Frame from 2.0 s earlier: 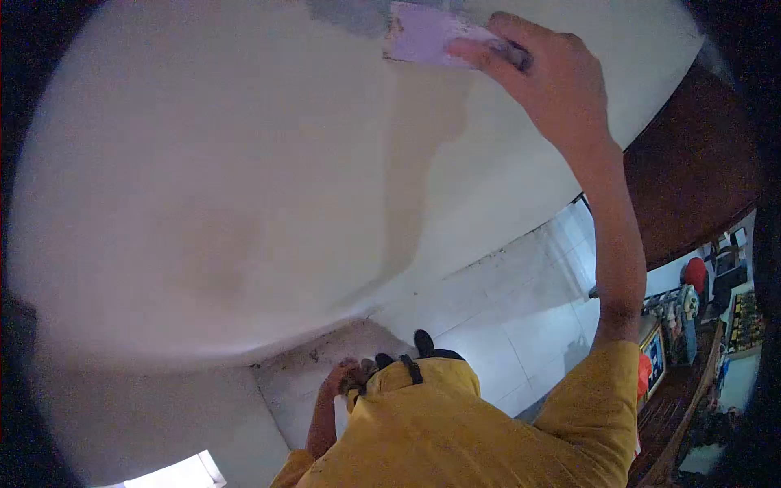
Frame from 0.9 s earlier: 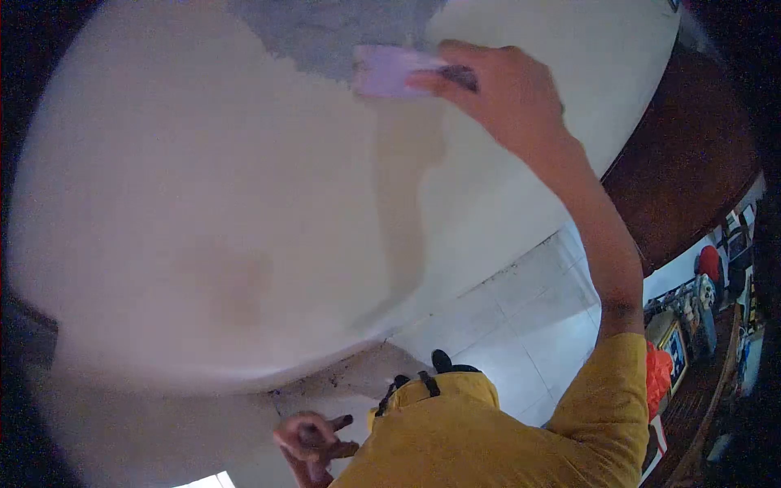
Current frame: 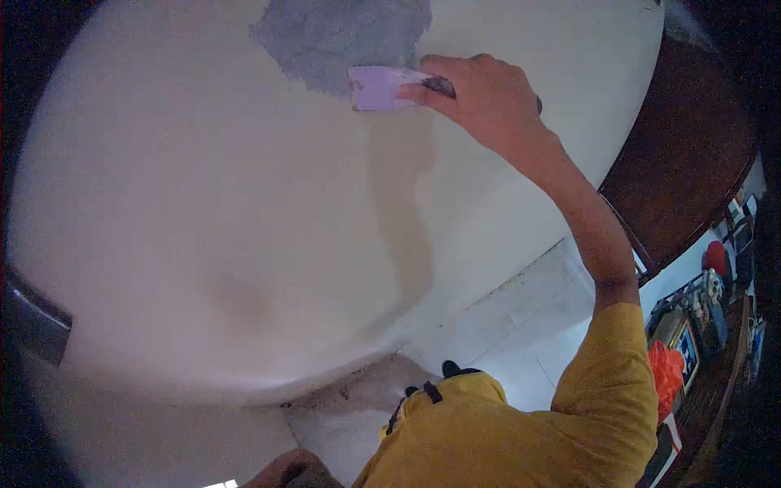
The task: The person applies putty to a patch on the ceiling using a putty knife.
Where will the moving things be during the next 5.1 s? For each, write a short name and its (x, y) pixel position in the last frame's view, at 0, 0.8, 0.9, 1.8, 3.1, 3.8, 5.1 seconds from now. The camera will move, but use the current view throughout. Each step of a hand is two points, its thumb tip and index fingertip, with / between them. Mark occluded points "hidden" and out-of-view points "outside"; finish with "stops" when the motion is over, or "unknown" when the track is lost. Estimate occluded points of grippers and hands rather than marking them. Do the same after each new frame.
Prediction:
metal putty knife with dark handle: (421, 88) (355, 79) (380, 60) (370, 48) (393, 54) (364, 56) (385, 39)
putty-stained trowel: hidden (350, 460) (354, 439) (364, 444) (371, 448) (391, 460) (416, 472)
left hand: (345, 436)/(342, 413) (334, 449)/(336, 420) (340, 424)/(347, 401) (372, 434)/(383, 424) (379, 433)/(390, 423) (401, 445)/(410, 434) (424, 454)/(432, 437)
right hand: (402, 99)/(430, 80) (348, 90)/(385, 62) (358, 76)/(394, 51) (357, 61)/(389, 32) (374, 70)/(411, 49) (362, 54)/(394, 31) (376, 39)/(402, 19)

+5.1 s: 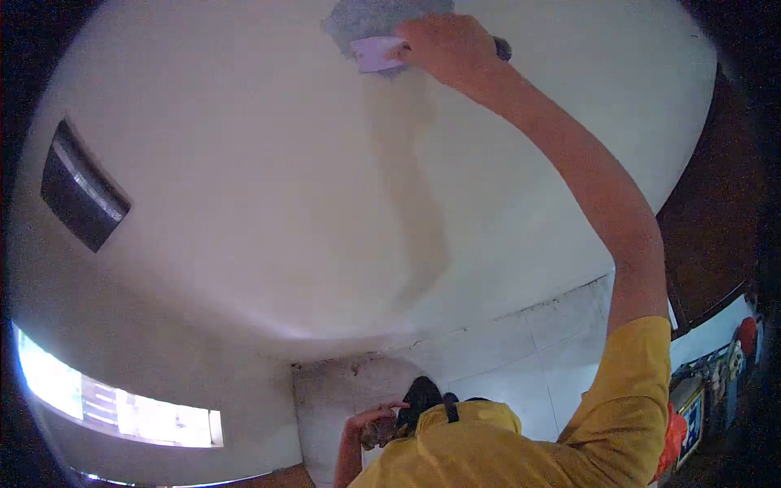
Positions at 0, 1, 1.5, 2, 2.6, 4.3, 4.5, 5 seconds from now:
metal putty knife with dark handle: (405, 51) (396, 47) (403, 38) (459, 290) hidden hidden hidden (484, 349)
putty-stained trowel: (379, 431) (380, 433) (372, 434) (340, 423) (359, 388) hidden (412, 377) (382, 392)
left hand: (393, 415)/(406, 404) (395, 415)/(410, 409) (387, 419)/(401, 413) (351, 404)/(367, 396) (373, 369)/(388, 363) (434, 333)/(444, 328) (414, 354)/(427, 347) (392, 373)/(401, 361)
right hand: (397, 52)/(420, 37) (395, 48)/(418, 30) (390, 43)/(412, 24) (458, 299)/(469, 298) (487, 401)/(488, 400) (496, 353)/(494, 349) (503, 365)/(503, 362) (476, 345)/(479, 344)

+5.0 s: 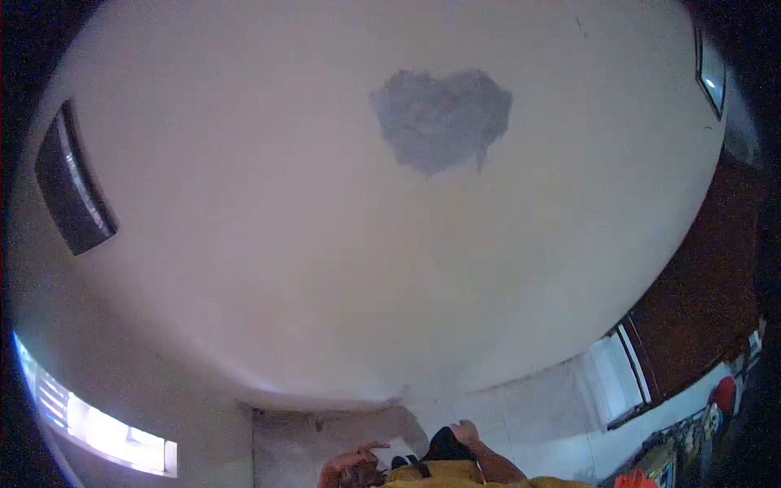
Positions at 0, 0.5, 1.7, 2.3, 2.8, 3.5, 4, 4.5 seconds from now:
metal putty knife with dark handle: (461, 431) (441, 438) (445, 435) (445, 437) (489, 417) (579, 344) (485, 367) (536, 341)
putty-stained trowel: (361, 475) (357, 479) (364, 477) outside (420, 479) outside outside (396, 486)
left hand: (373, 459)/(382, 446) (365, 463)/(379, 454) (375, 457)/(384, 447) (361, 476)/(374, 465) (437, 463)/(447, 451) (486, 474)/(489, 459) (450, 468)/(454, 450) (404, 466)/(414, 450)
right hand: (453, 426)/(456, 425) (439, 447)/(448, 449) (439, 437)/(446, 446) (439, 451)/(441, 444) (485, 420)/(474, 423) (571, 349)/(555, 349) (487, 371)/(488, 381) (540, 331)/(510, 317)

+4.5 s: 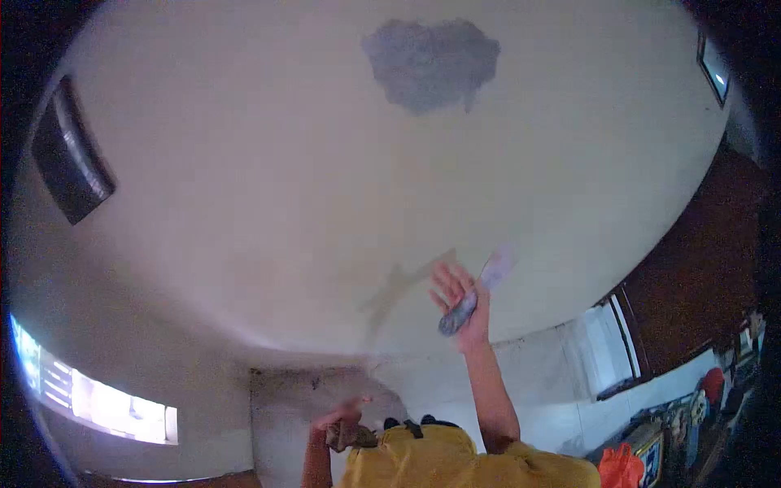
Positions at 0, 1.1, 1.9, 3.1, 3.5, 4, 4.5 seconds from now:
metal putty knife with dark handle: (478, 290) (467, 267) (412, 350) (426, 355) (442, 359) (454, 354) (451, 355)
putty-stained trowel: (350, 436) (335, 432) (369, 430) (402, 418) (424, 418) (437, 416) (435, 417)
left hand: (357, 415)/(369, 400) (342, 413)/(355, 400) (390, 421)/(407, 397) (426, 406)/(436, 382) (449, 405)/(455, 382) (462, 409)/(470, 390) (460, 407)/(471, 387)
right hand: (480, 280)/(452, 265) (476, 260)/(456, 241) (423, 346)/(406, 342) (440, 350)/(419, 351) (454, 354)/(434, 355) (465, 351)/(448, 350) (463, 350)/(445, 350)

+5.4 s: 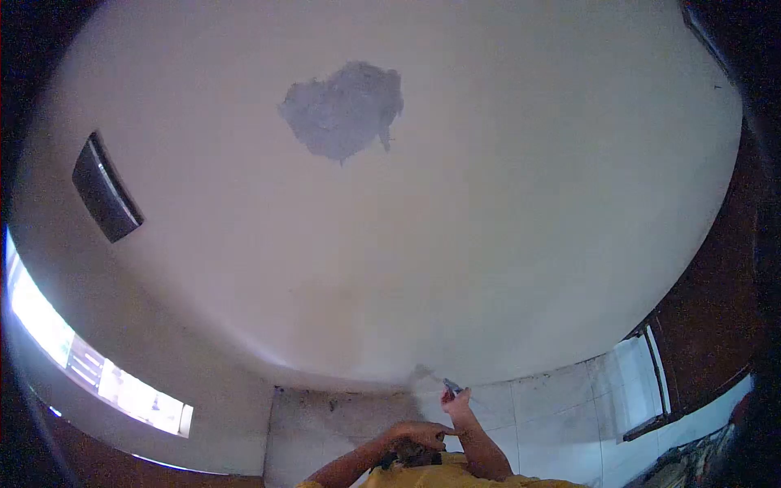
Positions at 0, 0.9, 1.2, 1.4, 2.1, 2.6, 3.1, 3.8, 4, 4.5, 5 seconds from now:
metal putty knife with dark handle: (459, 390) (456, 386) (451, 383) (443, 385) (420, 389) (434, 384) (441, 376) (460, 365) (490, 359) (389, 197) (373, 131)
putty-stained trowel: (412, 454) (402, 456) (401, 455) (388, 448) (356, 450) (365, 449) (366, 439) (389, 405) (370, 400) (347, 413) (322, 436)
left hand: (441, 450)/(461, 430) (431, 452)/(450, 433) (429, 449)/(446, 431) (414, 441)/(433, 425) (383, 444)/(404, 430) (392, 444)/(415, 430) (393, 432)/(416, 419) (410, 392)/(426, 377) (377, 382)/(384, 373) (360, 399)/(371, 390) (331, 419)/(342, 410)
right hand: (472, 388)/(450, 387) (468, 383)/(450, 380) (464, 381)/(444, 379) (456, 381)/(437, 380) (432, 388)/(412, 383) (447, 383)/(429, 373) (455, 376)/(436, 368) (466, 357)/(454, 357) (479, 361)/(477, 365) (391, 197)/(418, 203) (355, 134)/(393, 127)

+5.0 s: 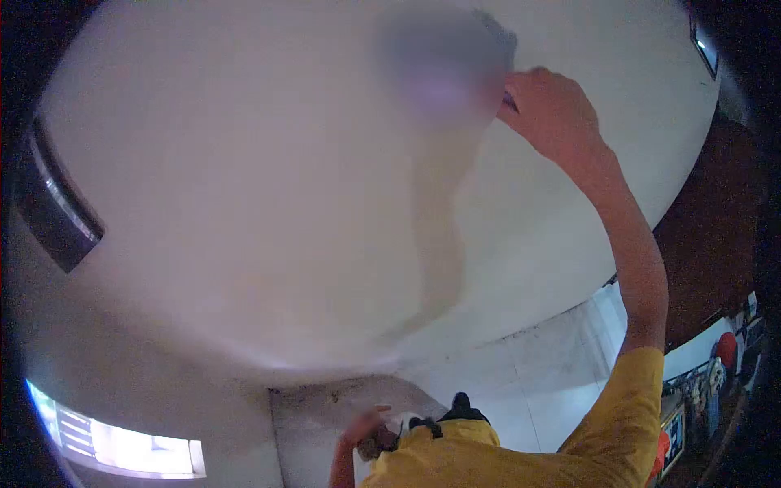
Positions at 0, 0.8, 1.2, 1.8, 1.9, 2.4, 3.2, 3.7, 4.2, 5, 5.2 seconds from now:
metal putty knife with dark handle: (491, 98) (459, 73) (469, 94) (456, 77) (466, 78) (463, 80) (472, 80) (473, 83) (468, 80) (448, 86) (443, 81)
putty-stained trowel: (378, 442) (369, 428) (374, 434) (372, 441) (373, 442) (370, 443) (372, 445) (370, 447) (365, 444) stops
right hand: (476, 99)/(507, 98) (457, 78)/(486, 77) (468, 94)/(486, 95) (435, 79)/(453, 59) (441, 79)/(461, 59) (436, 83)/(461, 71) (442, 87)/(467, 72) (416, 89)/(443, 73) (434, 86)/(466, 77) (415, 90)/(449, 74) (426, 85)/(458, 68)

